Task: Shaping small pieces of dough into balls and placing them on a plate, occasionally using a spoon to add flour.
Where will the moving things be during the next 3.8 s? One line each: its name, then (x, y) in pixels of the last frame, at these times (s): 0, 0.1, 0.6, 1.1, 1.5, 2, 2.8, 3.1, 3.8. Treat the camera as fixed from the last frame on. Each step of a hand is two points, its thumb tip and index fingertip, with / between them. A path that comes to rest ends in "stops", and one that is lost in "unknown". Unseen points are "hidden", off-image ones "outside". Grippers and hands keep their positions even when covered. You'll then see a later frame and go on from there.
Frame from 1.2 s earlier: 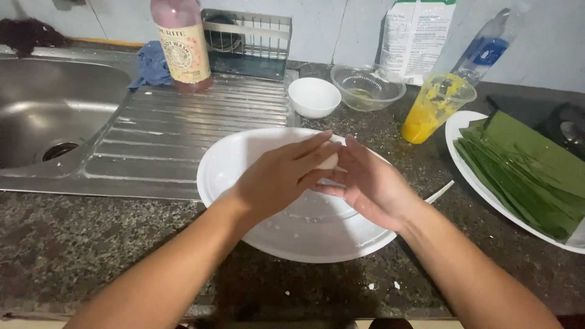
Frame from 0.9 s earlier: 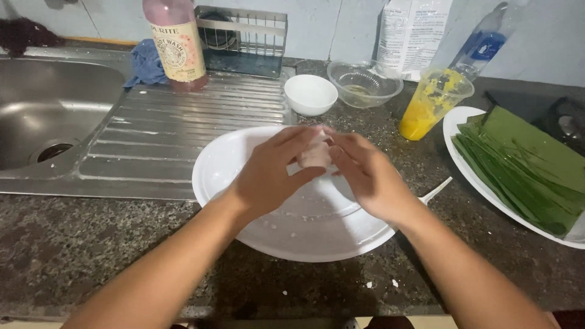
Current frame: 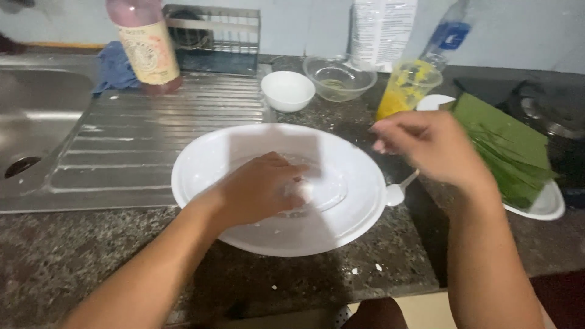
left hand: (307, 199)/(310, 177) (301, 194)/(312, 168) (277, 161)/(286, 153) (309, 169)/(310, 156) (311, 165)/(310, 163) (306, 181)/(310, 180) (300, 182)/(309, 177) (303, 180)/(310, 174) (303, 180)/(310, 179)
right hand: (377, 132)/(368, 135) (396, 129)/(386, 136) (309, 181)/(298, 179) (353, 124)/(293, 168) (347, 131)/(294, 174) (341, 124)/(327, 135) (344, 146)/(334, 151) (343, 148)/(333, 155) (339, 157)/(331, 154)

